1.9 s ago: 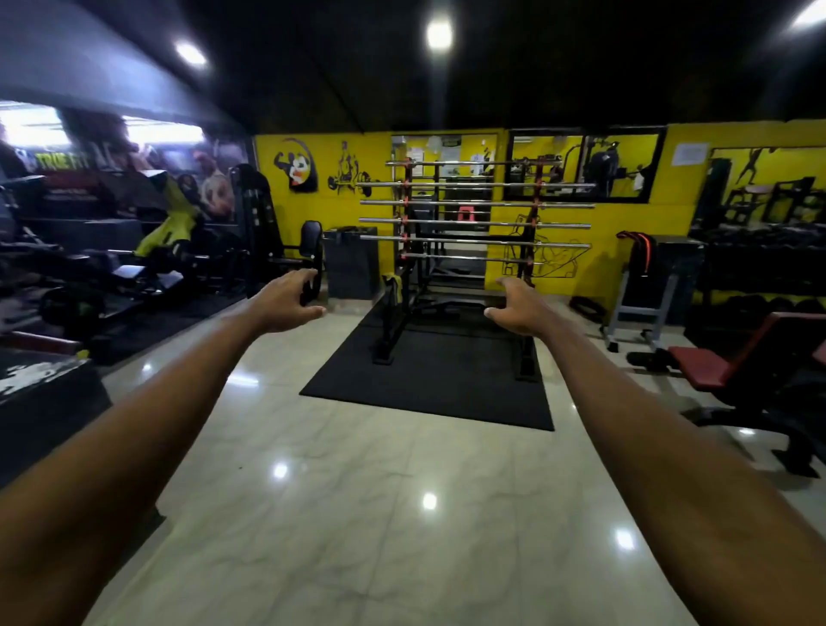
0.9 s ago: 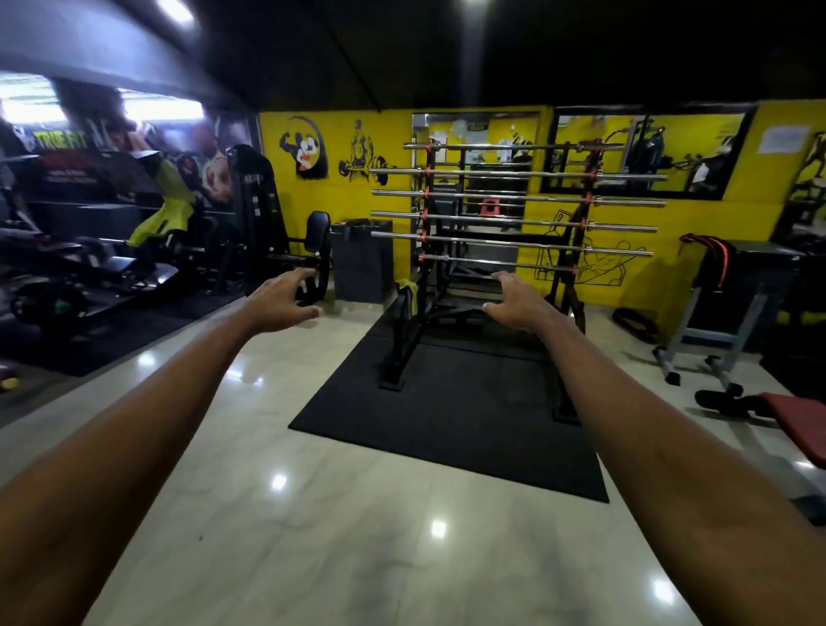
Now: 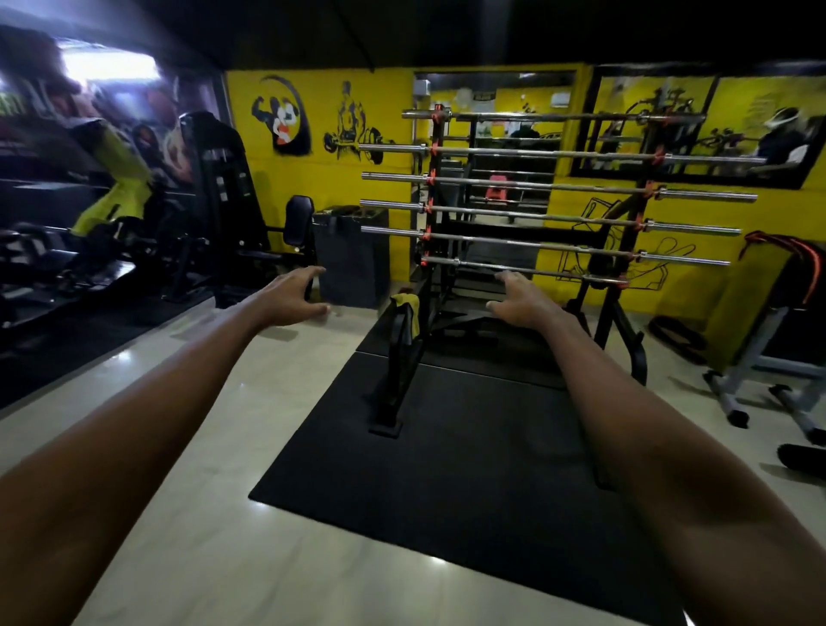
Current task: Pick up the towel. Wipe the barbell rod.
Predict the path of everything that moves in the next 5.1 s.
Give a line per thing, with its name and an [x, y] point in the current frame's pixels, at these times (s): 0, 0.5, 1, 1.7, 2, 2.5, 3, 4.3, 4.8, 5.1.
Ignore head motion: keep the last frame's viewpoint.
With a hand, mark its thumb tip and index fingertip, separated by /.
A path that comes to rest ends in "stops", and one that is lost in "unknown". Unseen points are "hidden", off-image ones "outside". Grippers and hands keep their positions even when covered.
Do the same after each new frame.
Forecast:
yellow towel: [409, 306] [409, 306] [409, 306] [409, 306] [409, 306] [409, 306] [406, 307] [408, 255] [386, 239] [373, 227]
left hand: [333, 305]/[324, 267] [353, 252]/[347, 229] [358, 237]/[354, 223] [359, 244]/[359, 237] [366, 251]/[368, 247] [391, 266]/[395, 266] [410, 286]/[412, 288] [392, 235]/[393, 238] [364, 223]/[367, 218] [354, 211]/[352, 212]
right hand: [487, 300]/[497, 271] [450, 254]/[459, 237] [428, 241]/[435, 232] [408, 252]/[416, 251] [402, 261]/[412, 262] [415, 277]/[417, 285] [415, 295]/[416, 306] [427, 247]/[424, 251] [402, 230]/[410, 230] [392, 220]/[395, 222]

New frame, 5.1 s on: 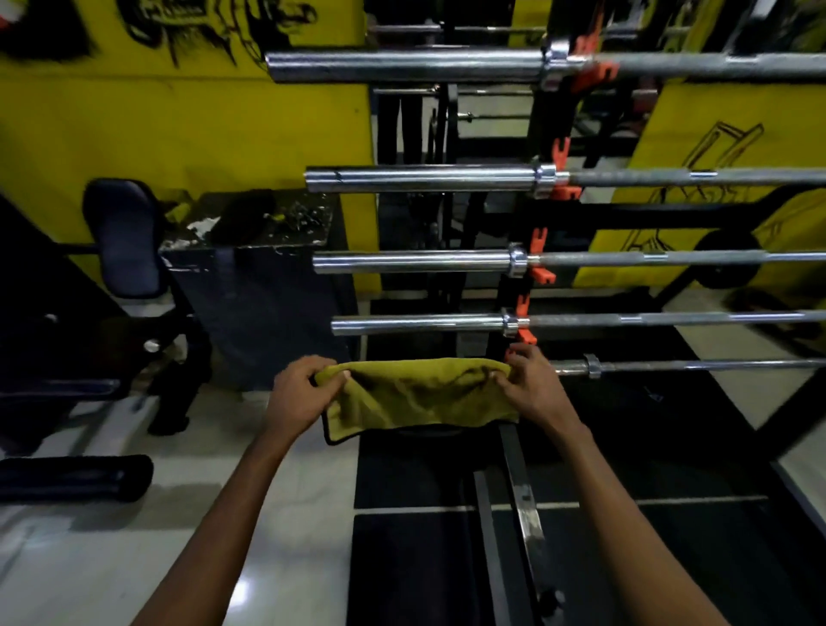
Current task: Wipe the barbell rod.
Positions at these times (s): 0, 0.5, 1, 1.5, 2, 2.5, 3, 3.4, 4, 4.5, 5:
yellow towel: [417, 394] [383, 343] [373, 375] [338, 329] [335, 287] outside outside outside outside outside outside
left hand: [343, 373]/[335, 379] [372, 344]/[362, 328] [345, 391]/[348, 349] [322, 295]/[336, 273] [328, 257]/[324, 207] outside outside outside outside outside outside
right hand: [491, 377]/[502, 377] [386, 342]/[366, 335] [395, 327]/[385, 309] [346, 367]/[352, 338] [337, 278]/[346, 247] outside outside outside outside outside outside

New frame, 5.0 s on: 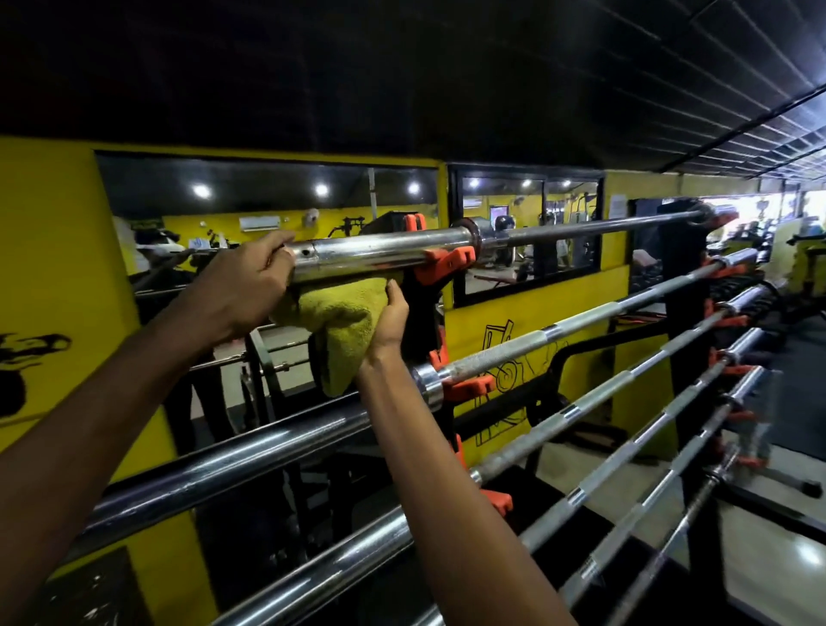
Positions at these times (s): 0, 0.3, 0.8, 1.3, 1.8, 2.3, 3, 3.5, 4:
yellow towel: [342, 323] [390, 281] [383, 248] [463, 230] [406, 238] [399, 228] [482, 228] [498, 242] [500, 247]
left hand: [291, 245]/[300, 225] [317, 240]/[328, 224] [335, 260]/[324, 213] [361, 273]/[332, 231] [308, 220]/[299, 245] [307, 232]/[311, 254] [412, 245]/[410, 207] [448, 233]/[430, 214] [488, 260]/[470, 212]
right hand: [390, 279]/[348, 267] [373, 267]/[412, 233] [360, 237]/[383, 201] [473, 175]/[483, 154] [383, 226]/[409, 194] [374, 218]/[403, 189] [479, 189]/[484, 162] [487, 229]/[499, 196] [494, 230]/[493, 208]

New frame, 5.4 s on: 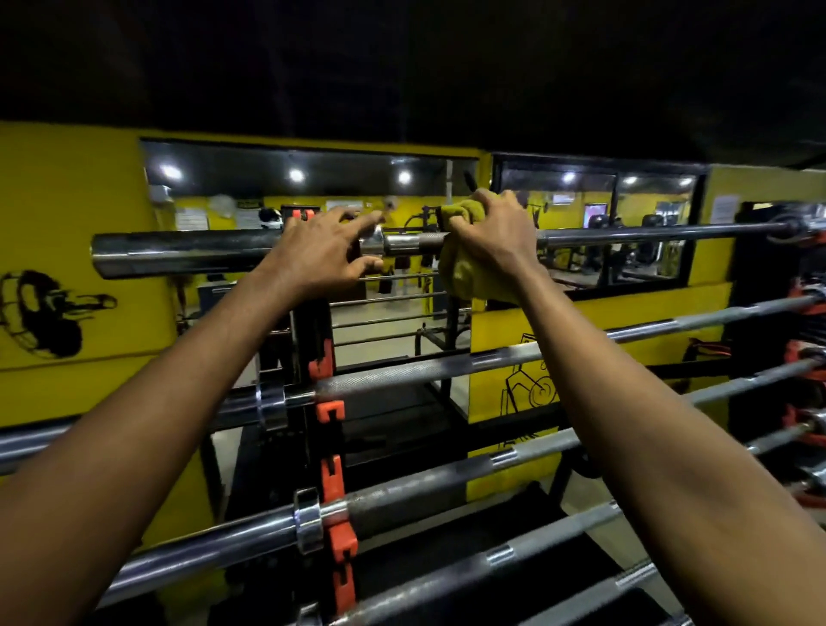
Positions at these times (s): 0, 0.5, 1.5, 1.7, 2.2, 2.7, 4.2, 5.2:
yellow towel: [465, 258] [468, 260] [505, 256] [508, 257] [508, 261] [538, 253] [534, 284] [581, 241]
left hand: [380, 261]/[379, 205] [382, 259]/[381, 205] [433, 259]/[417, 220] [435, 252]/[415, 228] [438, 251]/[410, 231] [443, 246]/[413, 230] [476, 239]/[466, 226] [525, 252]/[507, 220]
right hand: [451, 216]/[471, 198] [449, 218]/[473, 199] [488, 222]/[503, 195] [494, 223]/[502, 192] [497, 226]/[502, 196] [534, 222]/[546, 202] [549, 240]/[577, 228] [576, 218]/[585, 209]

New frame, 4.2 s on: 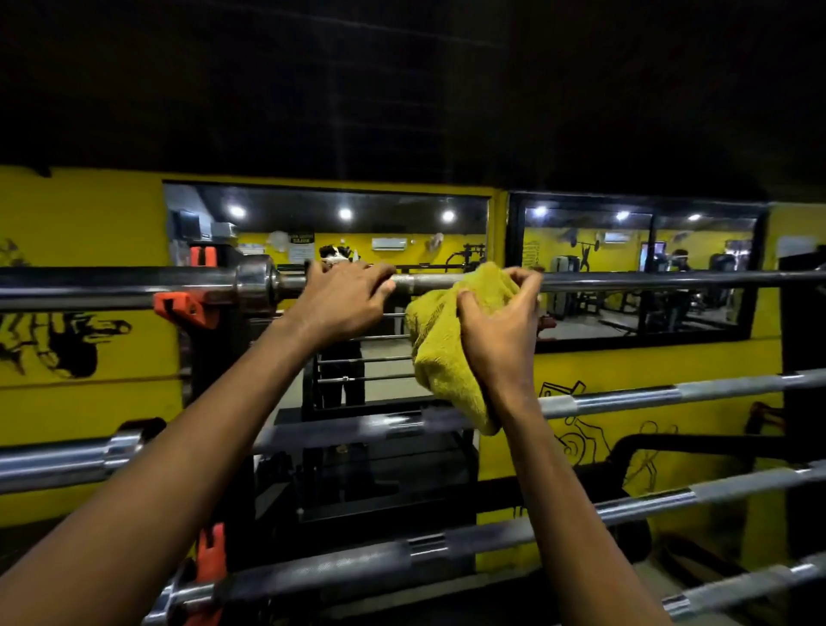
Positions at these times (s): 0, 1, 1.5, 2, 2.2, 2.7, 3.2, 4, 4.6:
yellow towel: [452, 338] [538, 287] [581, 288] [528, 339] [599, 324] [592, 275] [582, 283] [644, 279] [614, 321]
left hand: [391, 283]/[391, 267] [452, 298]/[442, 261] [485, 291]/[470, 264] [483, 279]/[478, 258] [478, 276]/[468, 266] [515, 281]/[500, 267] [511, 285]/[510, 257] [559, 286]/[550, 253] [561, 276]/[544, 261]
right hand: [466, 286]/[506, 273] [528, 261]/[545, 250] [579, 272]/[609, 260] [575, 301]/[568, 310] [619, 284]/[632, 277] [579, 255]/[591, 248] [566, 280]/[561, 258] [637, 268]/[656, 258] [651, 303]/[630, 306]

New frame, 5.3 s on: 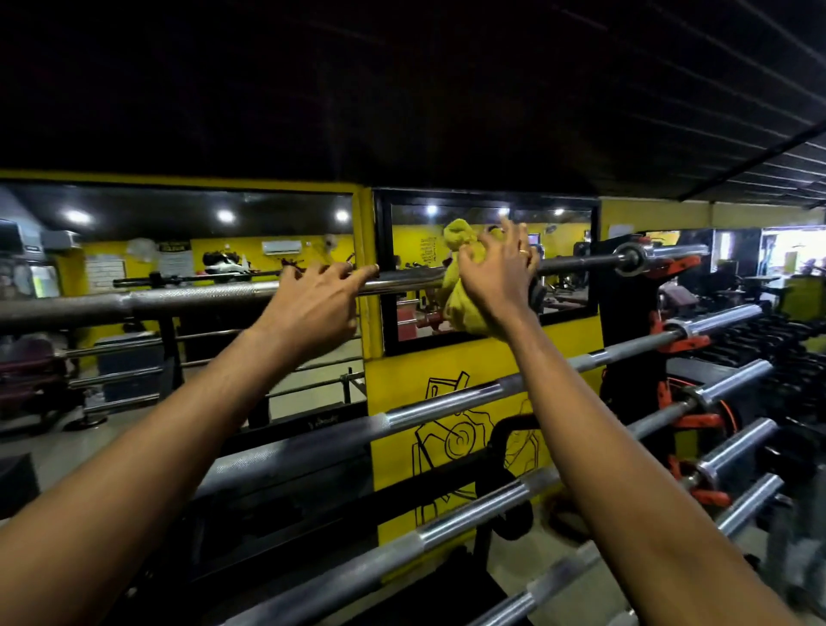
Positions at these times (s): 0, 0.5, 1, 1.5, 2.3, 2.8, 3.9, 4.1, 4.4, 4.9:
yellow towel: [467, 281] [523, 286] [525, 282] [493, 301] [555, 274] [554, 279] [592, 296] [586, 296] [599, 276] [635, 261]
left hand: [367, 302]/[378, 251] [419, 290]/[396, 262] [453, 279]/[433, 254] [456, 255]/[430, 230] [451, 292]/[472, 250] [482, 286]/[461, 251] [531, 261]/[508, 247] [518, 268]/[500, 251] [526, 285]/[518, 244] [583, 272]/[563, 246]
right hand: [464, 248]/[479, 235] [512, 248]/[524, 238] [523, 248]/[529, 240] [538, 289]/[509, 282] [553, 238]/[560, 229] [535, 247]/[543, 246] [618, 273]/[625, 273] [618, 260]/[600, 265] [604, 251]/[608, 233] [633, 234]/[636, 216]

